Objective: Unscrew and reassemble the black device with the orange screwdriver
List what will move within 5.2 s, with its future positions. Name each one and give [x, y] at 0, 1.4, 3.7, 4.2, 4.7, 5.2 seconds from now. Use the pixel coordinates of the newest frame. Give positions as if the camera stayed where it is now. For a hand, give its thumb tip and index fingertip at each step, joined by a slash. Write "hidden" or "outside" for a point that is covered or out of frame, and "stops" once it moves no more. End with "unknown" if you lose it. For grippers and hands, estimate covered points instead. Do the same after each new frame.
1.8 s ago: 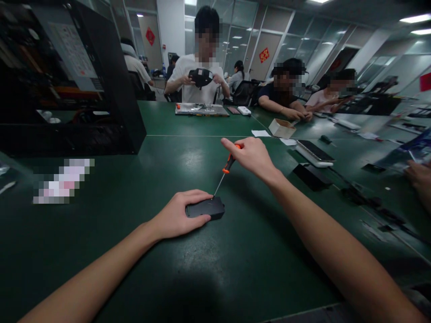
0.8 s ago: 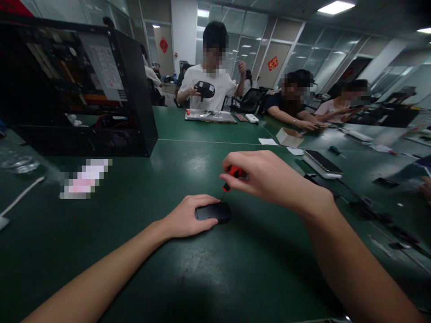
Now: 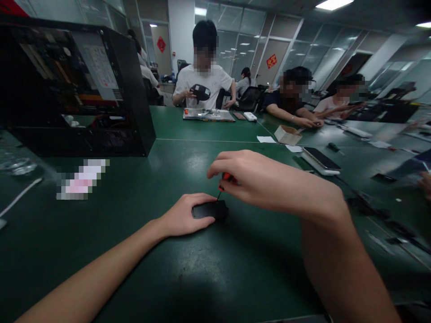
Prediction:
orange and black screwdriver: [223, 185] [213, 190] [241, 192] stops
right hand: [224, 183]/[214, 184] [212, 186]/[207, 190] [242, 195]/[242, 201] [243, 193]/[242, 200] [245, 194]/[242, 201] [246, 193]/[241, 196]

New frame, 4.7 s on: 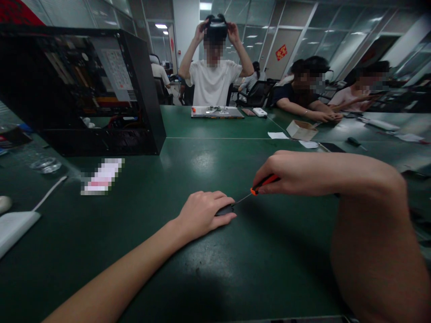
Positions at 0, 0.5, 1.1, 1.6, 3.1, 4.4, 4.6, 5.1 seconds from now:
orange and black screwdriver: [257, 189] [258, 187] [252, 187] [241, 202] [247, 186] [235, 193] [237, 191] [241, 183]
black adapter base with green circuit board: [224, 212] [223, 211] [222, 212] [222, 211] [208, 200] [218, 207] stops
black adapter cover: [223, 209] [222, 207] [224, 208] [223, 207] [206, 191] [217, 199] stops
left hand: [235, 216]/[235, 204] [234, 218]/[231, 201] [235, 219]/[231, 202] [235, 218]/[230, 201] [206, 198]/[205, 186] [216, 207]/[216, 194] stops
right hand: [261, 191]/[257, 198] [262, 190]/[255, 193] [241, 184]/[254, 187] [237, 200]/[247, 203] [246, 177]/[256, 190] [231, 185]/[239, 198] [233, 184]/[242, 196] [241, 178]/[248, 186]

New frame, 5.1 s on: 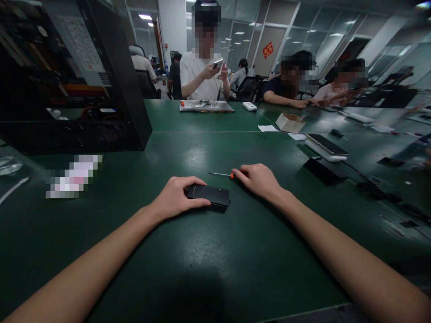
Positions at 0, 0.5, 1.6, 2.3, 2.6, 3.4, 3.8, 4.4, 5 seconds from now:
black adapter base with green circuit board: [209, 201] [207, 198] [330, 207] [388, 214] [388, 214] [388, 214] [388, 214] [384, 212] [390, 215]
black adapter cover: [208, 193] [189, 173] [190, 176] [208, 190] [192, 189] [397, 197] [420, 206] [404, 203] [406, 208]
left hand: [211, 203]/[207, 189] [186, 165]/[186, 186] [191, 177]/[192, 168] [207, 186]/[201, 183] [212, 194]/[211, 188] [205, 184]/[207, 184] [204, 179]/[205, 181] [207, 181]/[208, 182] [209, 183]/[208, 185]
right hand: [233, 171]/[240, 179] [221, 191]/[216, 179] [331, 218]/[336, 200] [260, 180]/[251, 167] [215, 191]/[203, 185] [368, 197]/[370, 189] [378, 199]/[379, 193] [380, 199]/[383, 195] [375, 199]/[365, 192]

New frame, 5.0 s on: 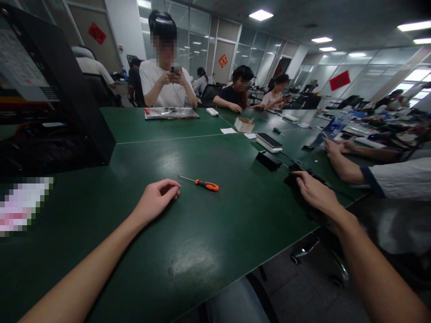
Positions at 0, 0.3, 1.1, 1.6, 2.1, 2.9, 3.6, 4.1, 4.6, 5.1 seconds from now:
orange and black screwdriver: [201, 183] [201, 183] [201, 183] [201, 183] [201, 183] [201, 183] [209, 169] [208, 171] [187, 167] [176, 178]
black adapter base with green circuit board: [300, 186] [301, 187] [297, 186] [289, 190] stops
black adapter cover: [300, 179] [306, 182] [298, 179] [290, 184] stops
black adapter base with green circuit board: [268, 162] [268, 162] [268, 162] [268, 162] [266, 163] [188, 199] [183, 201] stops
black adapter cover: [270, 158] [270, 158] [270, 158] [270, 158] [267, 158] [187, 193] [182, 195] stops
left hand: [181, 187]/[181, 189] [178, 188]/[179, 189] [178, 192]/[180, 195] [178, 193]/[181, 195] [169, 179]/[170, 182] [182, 199]/[183, 191] [190, 200]/[190, 190] [190, 200]/[191, 190] [190, 201]/[189, 190] [189, 205]/[188, 191]
right hand: [297, 178]/[293, 174] [297, 177]/[292, 175] [287, 176]/[282, 179] [288, 175]/[282, 174] [267, 163]/[273, 160] [200, 201]/[194, 182] [215, 166]/[214, 159] [215, 165]/[213, 159] [178, 158]/[177, 160] [175, 171]/[171, 174]

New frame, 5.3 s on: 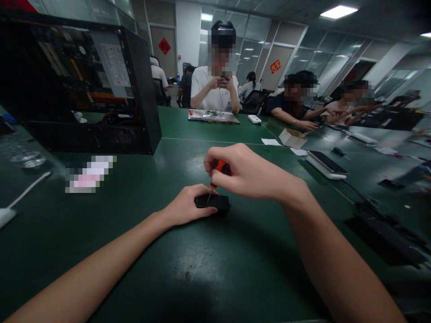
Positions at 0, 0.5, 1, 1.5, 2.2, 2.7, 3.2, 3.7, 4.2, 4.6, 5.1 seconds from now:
orange and black screwdriver: [215, 182] [217, 180] [217, 185] [211, 187] [239, 186] [244, 187] [244, 183] [244, 182] [246, 194] [235, 196] [235, 191]
left hand: [218, 210]/[218, 196] [217, 210]/[219, 197] [209, 201]/[213, 205] [211, 208]/[213, 202] [216, 213]/[216, 199] [219, 212]/[218, 200] [219, 212]/[218, 199] [219, 212]/[218, 198] [220, 212]/[217, 198] [220, 211]/[216, 196] [217, 207]/[215, 193]
right hand: [217, 175]/[212, 178] [219, 176]/[212, 179] [213, 175]/[204, 179] [211, 189]/[194, 188] [242, 187]/[239, 191] [246, 185]/[243, 190] [246, 184]/[242, 187] [236, 173]/[250, 184] [243, 180]/[251, 195] [233, 182]/[241, 200] [232, 181]/[240, 197]

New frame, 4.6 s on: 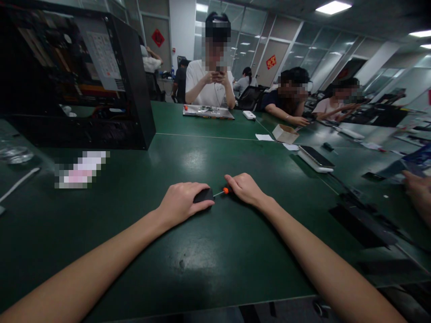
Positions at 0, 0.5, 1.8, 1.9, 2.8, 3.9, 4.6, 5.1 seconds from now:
orange and black screwdriver: [228, 190] [227, 185] [221, 187] [219, 187] [218, 186] [216, 188] [220, 179] [199, 177]
black adapter base with green circuit board: [203, 198] [203, 195] [205, 200] [204, 200] [203, 198] [202, 201] [196, 197] [194, 195]
black adapter cover: [203, 194] [203, 191] [204, 194] [204, 194] [203, 192] [202, 194] [181, 170] [187, 181]
left hand: [213, 204]/[209, 190] [210, 200]/[208, 187] [208, 205]/[208, 191] [208, 204]/[207, 191] [207, 203]/[207, 188] [206, 204]/[208, 188] [181, 161]/[183, 181] [186, 177]/[184, 175]
right hand: [225, 176]/[234, 193] [225, 176]/[233, 190] [220, 179]/[231, 193] [218, 181]/[229, 195] [216, 182]/[223, 191] [215, 183]/[221, 192] [220, 181]/[224, 182] [202, 202]/[203, 178]

